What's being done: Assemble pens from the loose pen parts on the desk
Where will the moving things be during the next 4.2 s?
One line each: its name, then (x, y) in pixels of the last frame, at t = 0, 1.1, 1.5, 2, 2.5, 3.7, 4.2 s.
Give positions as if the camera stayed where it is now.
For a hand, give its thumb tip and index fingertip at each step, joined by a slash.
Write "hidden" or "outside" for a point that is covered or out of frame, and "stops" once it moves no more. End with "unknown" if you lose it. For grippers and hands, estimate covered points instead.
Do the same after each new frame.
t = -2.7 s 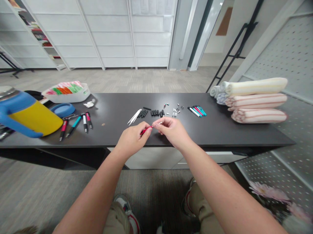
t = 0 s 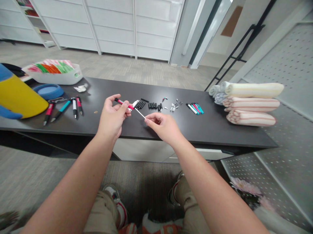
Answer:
red pen barrel: (125, 104) (137, 113) (136, 115) (135, 114) (136, 116) (139, 117) (139, 117)
left hand: (130, 101)/(120, 96) (140, 113)/(140, 103) (139, 112)/(138, 104) (140, 113)/(138, 107) (140, 115)/(139, 109) (142, 117)/(142, 111) (142, 117)/(142, 112)

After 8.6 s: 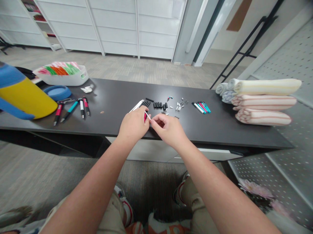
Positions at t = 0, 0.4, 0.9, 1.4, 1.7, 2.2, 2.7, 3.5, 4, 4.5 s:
white pen refill: (149, 117) (148, 117) (148, 117) (149, 117) (149, 117) (148, 117) (149, 117) (151, 114) (157, 110) (157, 110)
right hand: (152, 122)/(152, 126) (151, 122)/(152, 127) (151, 122)/(152, 126) (152, 122)/(152, 126) (152, 122)/(152, 126) (151, 122)/(152, 126) (152, 122)/(152, 127) (154, 119)/(155, 123) (159, 112)/(157, 116) (158, 113)/(158, 115)

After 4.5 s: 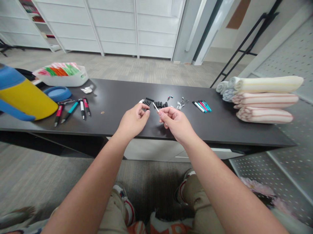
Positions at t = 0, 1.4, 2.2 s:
white pen refill: (157, 110) (161, 116) (168, 110)
right hand: (159, 112)/(158, 114) (159, 112)/(159, 110) (165, 109)/(164, 106)

